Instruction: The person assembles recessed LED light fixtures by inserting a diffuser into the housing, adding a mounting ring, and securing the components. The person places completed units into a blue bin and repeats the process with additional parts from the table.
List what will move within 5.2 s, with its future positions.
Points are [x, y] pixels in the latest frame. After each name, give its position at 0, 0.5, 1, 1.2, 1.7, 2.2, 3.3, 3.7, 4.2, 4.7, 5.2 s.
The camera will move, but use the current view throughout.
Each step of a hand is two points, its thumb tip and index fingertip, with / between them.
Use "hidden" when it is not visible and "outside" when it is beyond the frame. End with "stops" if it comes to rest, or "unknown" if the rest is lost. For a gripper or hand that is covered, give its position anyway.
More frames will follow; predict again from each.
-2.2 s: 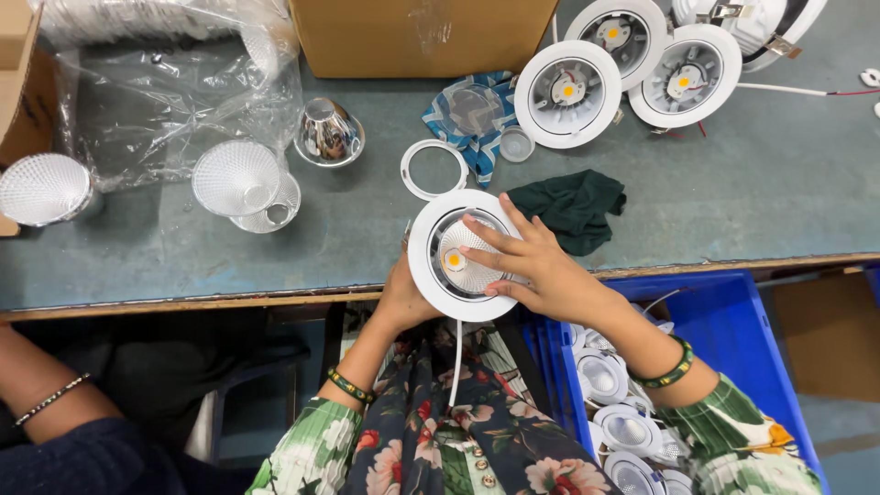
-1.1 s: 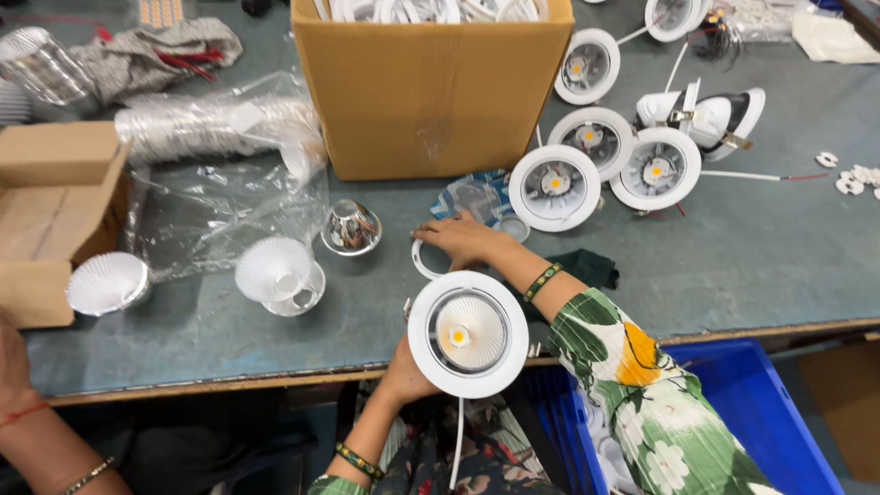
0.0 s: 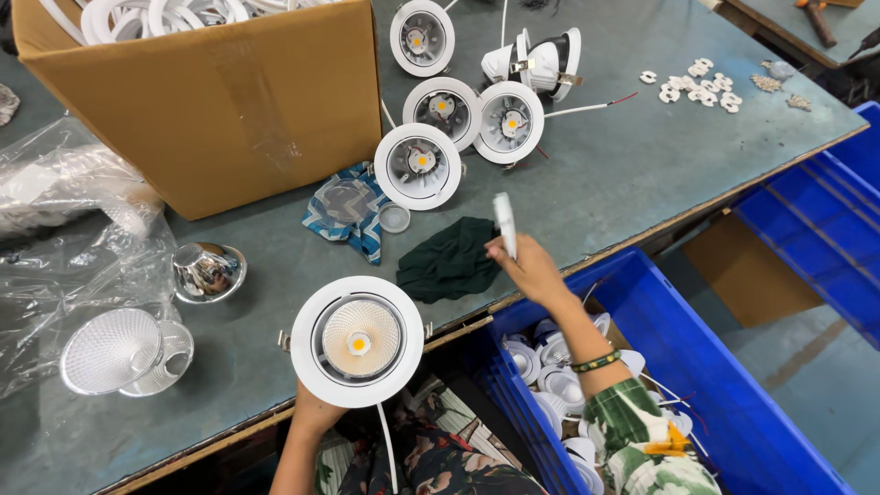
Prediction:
white LED downlight with reflector: [357, 341] [353, 340] [359, 341] [361, 339] [351, 330] [343, 331] [336, 337] [337, 338] [335, 338] [339, 332] [336, 343]
white mounting ring: [505, 227] [554, 232] [544, 242] [542, 236] [381, 320] [340, 315] [298, 346] [301, 343] [299, 345] [311, 340] [297, 353]
left hand: [368, 377]/[341, 335] [368, 373]/[349, 329] [371, 377]/[346, 334] [368, 376]/[341, 334] [372, 356]/[340, 330] [369, 369]/[302, 334] stops
right hand: [495, 253]/[494, 251] [569, 247]/[561, 226] [535, 272]/[549, 219] [528, 249]/[541, 206] [409, 342]/[396, 270] [384, 326]/[356, 264] [315, 382]/[305, 299] [312, 381]/[317, 297] [304, 382]/[309, 293] [285, 370]/[284, 291] [257, 392]/[250, 279]

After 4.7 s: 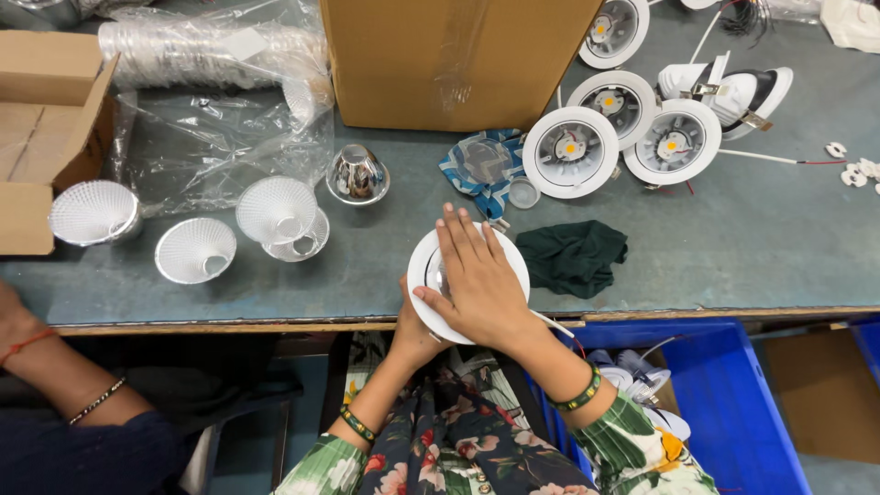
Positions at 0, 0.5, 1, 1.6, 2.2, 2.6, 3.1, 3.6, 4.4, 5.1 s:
white LED downlight with reflector: [466, 282] [466, 291] [466, 291] [468, 296] [467, 290] [468, 288] [472, 288] [472, 289] [493, 340] [534, 352]
white mounting ring: [466, 279] [468, 286] [468, 288] [469, 294] [469, 288] [469, 286] [472, 287] [475, 287] [496, 340] [549, 350]
left hand: [472, 325]/[421, 265] [469, 326]/[425, 268] [469, 330]/[421, 269] [470, 337]/[421, 273] [473, 337]/[425, 269] [477, 334]/[428, 268] [475, 337]/[429, 270] [472, 336]/[431, 266] [486, 369]/[462, 304] [525, 407]/[533, 315]
right hand: [419, 294]/[444, 224] [408, 303]/[435, 201] [440, 215]/[454, 128] [395, 218]/[414, 135] [435, 298]/[463, 185] [456, 285]/[493, 171] [437, 271]/[472, 205] [423, 302]/[462, 219] [534, 337]/[524, 312] [559, 346]/[528, 332]

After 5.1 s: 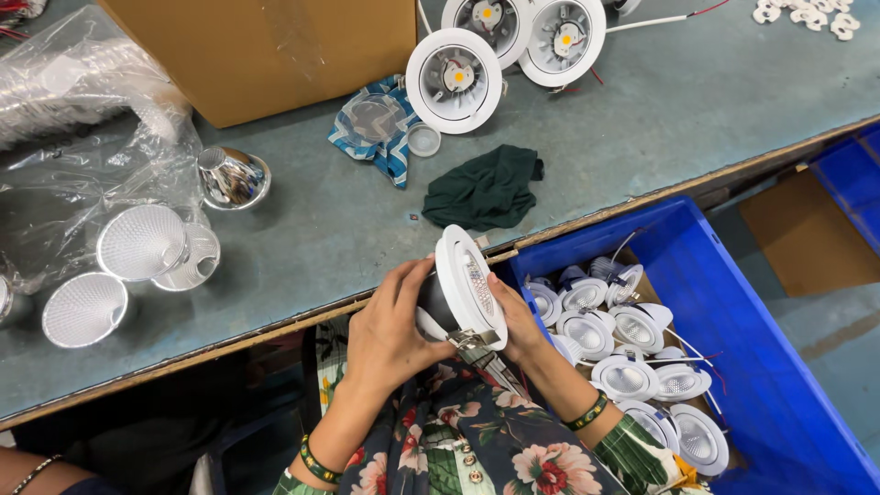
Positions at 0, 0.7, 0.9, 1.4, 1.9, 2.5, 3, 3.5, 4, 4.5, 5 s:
white LED downlight with reflector: [461, 290] [446, 333] [459, 364] [477, 385] [681, 459] [681, 482] [675, 482] [658, 481] [670, 487] stops
white mounting ring: [474, 283] [445, 329] [459, 360] [474, 388] hidden hidden hidden hidden hidden hidden hidden
white LED downlight with black band: hidden hidden [711, 404] [711, 404] [711, 404] [711, 404] [711, 404] [711, 404] [713, 431] [691, 419] [683, 417]
left hand: [452, 345]/[428, 257] [439, 383]/[412, 311] [438, 416]/[427, 334] [450, 396]/[455, 342] [504, 388]/[511, 353] [483, 374]/[488, 349] [491, 377]/[495, 351] [489, 377]/[491, 355] [491, 377]/[493, 355] [483, 378]/[486, 359] [488, 381]/[488, 363]
right hand: [493, 276]/[464, 273] [509, 307]/[485, 326] [491, 325]/[474, 348] [512, 358]/[496, 373] [661, 464]/[681, 441] [661, 491]/[654, 462] [652, 483]/[647, 469] [659, 473]/[648, 459] [658, 472]/[664, 445] [652, 441]/[666, 421] [647, 440]/[652, 417]

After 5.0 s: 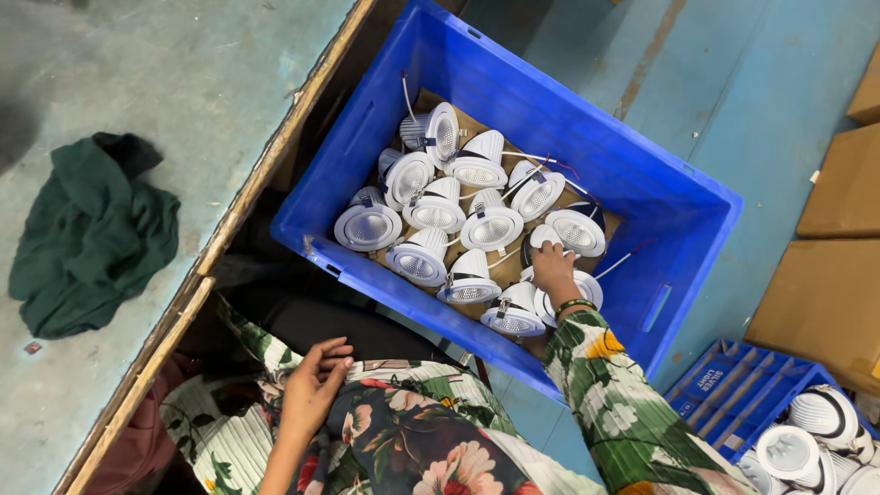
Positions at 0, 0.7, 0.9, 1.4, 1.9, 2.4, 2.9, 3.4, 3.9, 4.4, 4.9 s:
white LED downlight with reflector: [569, 294] [569, 294] [569, 294] [569, 294] [569, 294] [566, 302] [572, 303] [562, 320] [567, 301] [561, 302] [559, 298]
left hand: [348, 362]/[343, 340] [346, 351]/[344, 333] [341, 349]/[340, 332] [327, 354]/[328, 338] [322, 355]/[324, 340] [320, 358]/[323, 343] [320, 357]/[323, 343] [315, 363]/[318, 348] stops
right hand: [533, 273]/[529, 249] [527, 261]/[533, 229] [511, 259]/[533, 224] [504, 327]/[503, 285] [523, 300]/[516, 293] [579, 292]/[574, 271] [593, 299]/[586, 294] [586, 327]/[573, 317] [573, 290]/[562, 285] [565, 287]/[555, 272] [569, 290]/[564, 283]

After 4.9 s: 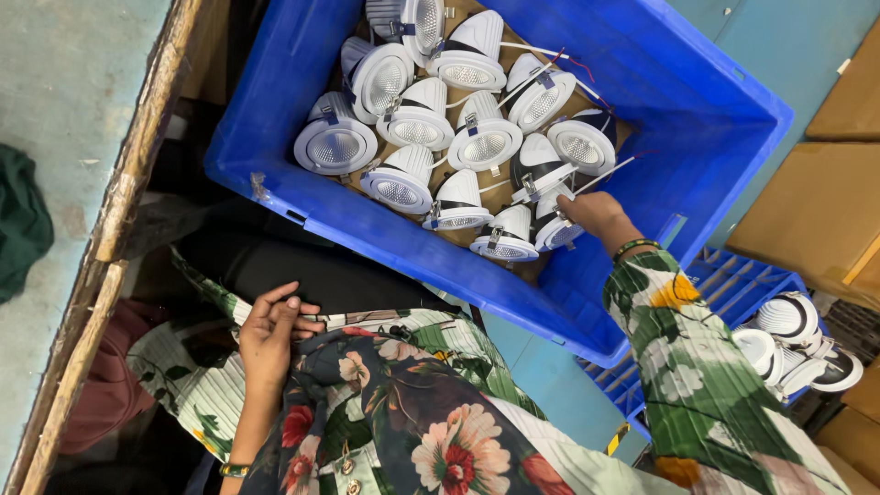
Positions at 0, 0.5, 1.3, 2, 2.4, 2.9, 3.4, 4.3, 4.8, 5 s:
white LED downlight housing without reflector: hidden hidden hidden outside outside outside outside [23, 426] [103, 343] [71, 337]
left hand: [292, 302]/[295, 286] [296, 300]/[298, 285] [314, 282]/[317, 263] [163, 357]/[142, 334] [8, 471]/outside outside outside/[12, 460] [123, 422]/outside [103, 452]/[71, 382] [17, 468]/outside
right hand: [569, 211]/[564, 202] [572, 235]/[567, 212] [536, 173]/[548, 148] [192, 210]/[170, 204] outside outside outside outside [131, 482]/outside [117, 405]/[47, 342]

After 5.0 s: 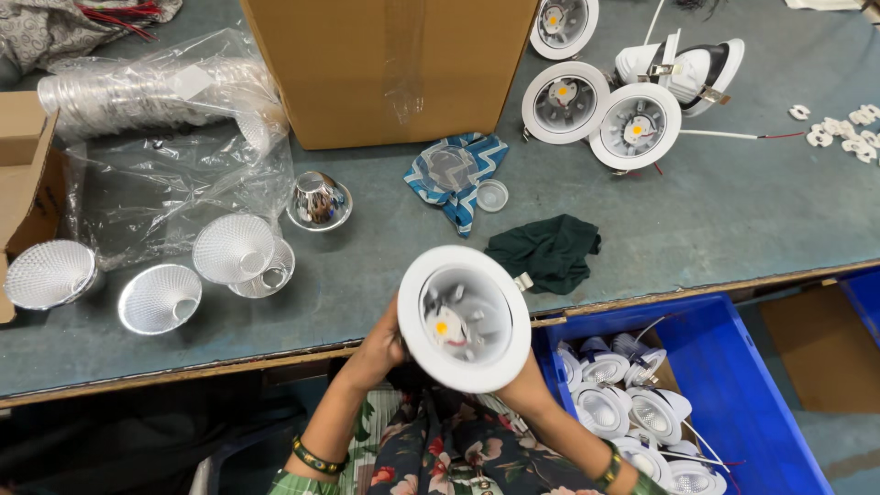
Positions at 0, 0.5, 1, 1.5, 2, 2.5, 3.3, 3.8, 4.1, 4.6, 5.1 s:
white LED downlight housing without reflector: [463, 319] [404, 289] [406, 290] [410, 284] [418, 285] [419, 282] [437, 284] [441, 285] [435, 284] [437, 286] [443, 286]
dark green cloth: [546, 252] [546, 252] [564, 240] [553, 211] [550, 206] [524, 211] [513, 279] [510, 274] [505, 270] [511, 279] [516, 278]
left hand: [407, 337]/[415, 290] [417, 328]/[389, 281] [421, 325]/[400, 283] [422, 322]/[402, 283] [426, 322]/[410, 290] [431, 319]/[412, 283] [442, 323]/[414, 277] [443, 321]/[411, 270] stops
right hand: [460, 365]/[474, 314] [443, 333]/[458, 292] [512, 248]/[513, 238] [492, 189]/[493, 183] [487, 184]/[487, 179] [497, 169]/[497, 161] [431, 291]/[430, 288] [432, 289]/[430, 283] [431, 293]/[427, 287] [427, 294]/[425, 289] [440, 298]/[429, 290]

